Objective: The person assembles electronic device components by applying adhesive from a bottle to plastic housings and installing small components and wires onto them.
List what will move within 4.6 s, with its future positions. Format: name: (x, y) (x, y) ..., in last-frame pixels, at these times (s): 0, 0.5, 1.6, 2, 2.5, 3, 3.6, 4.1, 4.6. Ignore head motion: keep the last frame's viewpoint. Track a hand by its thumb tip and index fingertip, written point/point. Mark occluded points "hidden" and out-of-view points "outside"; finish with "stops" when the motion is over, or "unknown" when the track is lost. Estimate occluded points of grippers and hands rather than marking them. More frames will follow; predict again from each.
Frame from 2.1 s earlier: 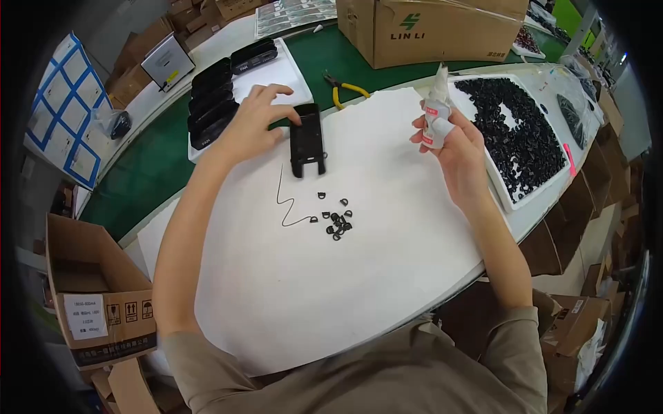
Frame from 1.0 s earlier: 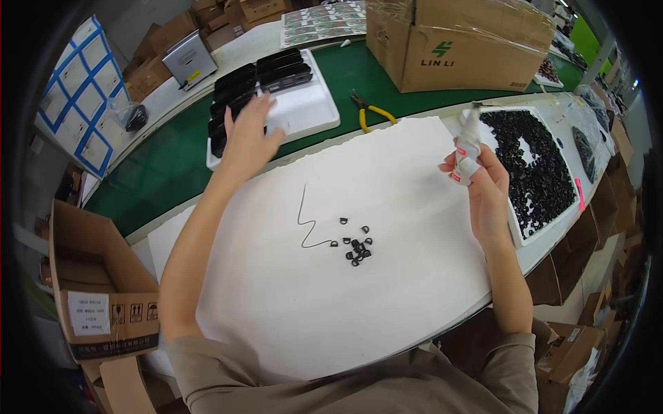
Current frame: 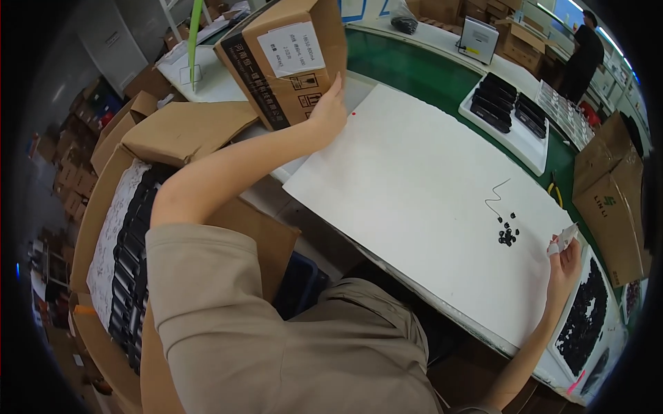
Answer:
empty cardboard box: (288, 60) (333, 44) (339, 42) stops
black plastic housing: hidden hidden hidden hidden hidden hidden (154, 241) (131, 209) (397, 146)
left hand: (327, 118)/(328, 109) (301, 101)/(299, 99) (215, 203)/(199, 176) (201, 190)/(200, 174) (191, 178)/(192, 183) (214, 190)/(215, 174) (170, 230)/(176, 216) (144, 192)/(153, 176) (444, 158)/(441, 145)

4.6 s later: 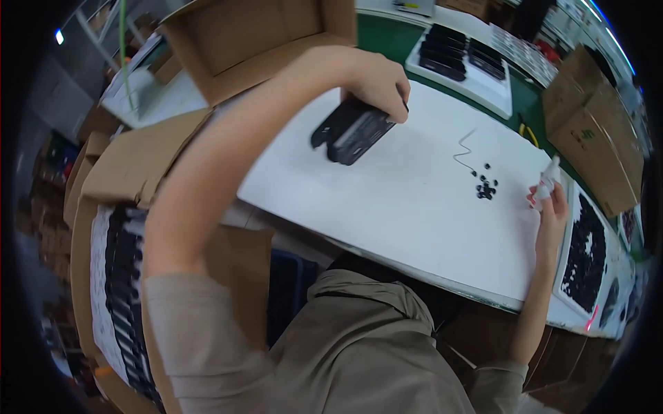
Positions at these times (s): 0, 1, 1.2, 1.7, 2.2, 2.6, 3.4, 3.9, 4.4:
black plastic housing: (342, 120) (406, 183) (432, 182) (460, 167) (461, 166) (433, 167) (436, 159) (422, 155) (436, 150)
black plastic housing: (363, 139) (356, 105) stops
left hand: (396, 121)/(392, 108) (360, 183)/(425, 165) (394, 182)/(441, 168) (437, 185)/(457, 138) (438, 182)/(456, 130) (414, 187)/(432, 149) (421, 173)/(440, 140) (442, 122)/(442, 146) (429, 157)/(440, 136)
right hand: (543, 191)/(541, 177) (541, 197)/(544, 187) (541, 197)/(543, 187) (541, 197)/(544, 185) (527, 198)/(538, 184) (555, 202)/(593, 189) (501, 177)/(493, 168) (504, 177)/(498, 168) (506, 187)/(505, 179)

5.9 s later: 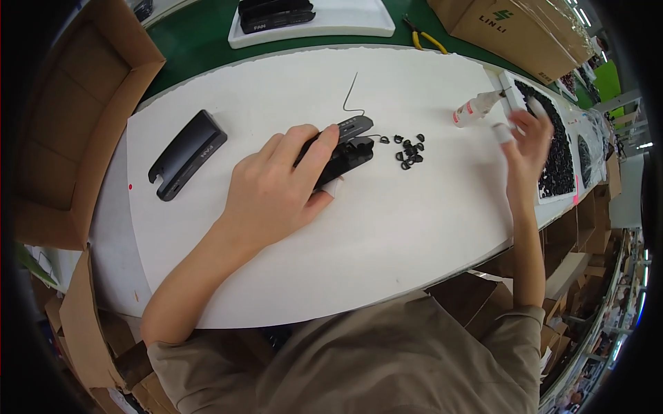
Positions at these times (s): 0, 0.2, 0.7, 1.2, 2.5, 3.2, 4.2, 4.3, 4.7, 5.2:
white glue bottle: (477, 109) (477, 105) (483, 125) (455, 143) (494, 105) (489, 104) stops
black plastic housing: (334, 153) (334, 152) (350, 169) (357, 179) (293, 127) (331, 146) (329, 120) stops
left hand: (319, 179)/(329, 132) (321, 178)/(329, 132) (336, 192)/(349, 147) (336, 201)/(352, 160) (296, 148)/(280, 89) (268, 162)/(273, 134) (284, 161)/(280, 147) (285, 159)/(281, 145) stops
right hand: (497, 128)/(529, 104) (463, 113)/(475, 79) (490, 109)/(471, 114) (430, 138)/(431, 144) (506, 102)/(487, 105) (475, 123)/(500, 82) (435, 144)/(428, 134) (433, 143)/(427, 128) (423, 136)/(417, 127) (429, 141)/(427, 132)

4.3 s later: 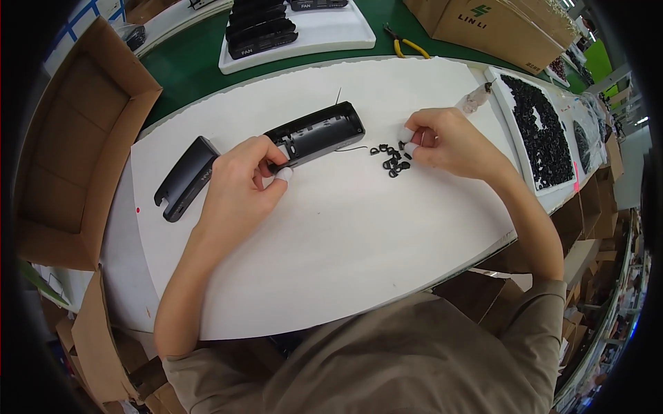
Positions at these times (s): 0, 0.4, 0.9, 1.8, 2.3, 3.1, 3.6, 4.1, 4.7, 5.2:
white glue bottle: (474, 100) (474, 100) (474, 100) (474, 100) (474, 100) (474, 100) (474, 100) (474, 100) (474, 100) (460, 103)
black plastic housing: (316, 136) (316, 135) (316, 132) (321, 129) (321, 129) (327, 132) (328, 131) (340, 131) (337, 137) (340, 136)
small black plastic clip: hidden hidden hidden hidden hidden (408, 158) (410, 160) (317, 150) hidden hidden
left hand: (279, 177)/(274, 164) (276, 172)/(273, 158) (276, 173)/(273, 161) (284, 175)/(281, 166) (283, 173)/(278, 166) (284, 177)/(284, 169) (290, 174)/(284, 177) (297, 182)/(299, 182) stops
right hand: (421, 148)/(414, 134) (411, 142)/(405, 134) (417, 147)/(414, 137) (411, 148)/(400, 137) (420, 172)/(414, 162) (426, 172)/(424, 160) (428, 164)/(424, 150) (347, 166)/(344, 152) (444, 139)/(463, 117) (447, 114)/(458, 92)

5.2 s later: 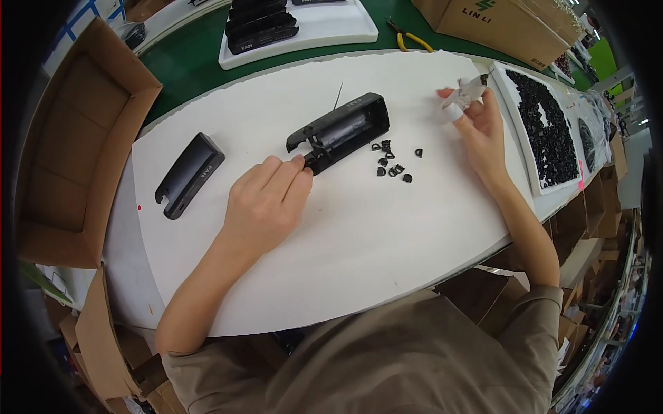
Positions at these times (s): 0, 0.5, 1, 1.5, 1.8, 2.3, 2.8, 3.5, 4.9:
white glue bottle: (464, 97) (413, 174) (386, 175) (376, 176) (377, 176) (377, 175) (415, 172) (500, 132) (484, 134)
black plastic housing: (341, 131) (348, 139) (353, 141) (354, 141) (352, 141) (353, 140) (353, 142) (317, 110) (326, 14)
left hand: (297, 173)/(295, 178) (304, 172)/(298, 186) (306, 174)/(299, 195) (308, 175)/(300, 196) (307, 174)/(300, 196) (307, 174)/(300, 196) (306, 171)/(299, 195) (288, 159)/(284, 155) (299, 18)/(312, 11)
right hand: (451, 109)/(462, 86) (410, 193)/(406, 159) (394, 192)/(387, 161) (388, 193)/(384, 165) (390, 193)/(386, 165) (391, 192)/(389, 166) (421, 190)/(416, 154) (498, 147)/(489, 120) (476, 153)/(487, 131)

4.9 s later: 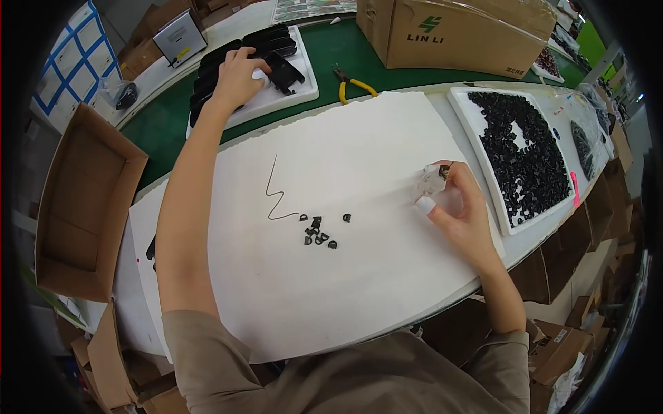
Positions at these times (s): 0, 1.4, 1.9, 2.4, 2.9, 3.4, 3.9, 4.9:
black plastic housing: (280, 71) (257, 197) (262, 198) (263, 198) (246, 190) (255, 192) (255, 180) (276, 182)
small black plastic clip: hidden (297, 91) (297, 91) (297, 91) (297, 91) (297, 91) (331, 172) hidden
left hand: (256, 80)/(266, 70) (251, 231)/(246, 211) (261, 229)/(256, 211) (269, 232)/(252, 209) (247, 223)/(247, 197) (224, 204)/(220, 173) (225, 207)/(219, 197) (252, 227)/(248, 233)
right hand: (424, 203)/(436, 176) (326, 138)/(310, 128) (319, 74)/(325, 77) (317, 80)/(325, 73) (317, 162)/(319, 149) (359, 191)/(347, 181) (335, 180)/(337, 164) (289, 220)/(274, 207)

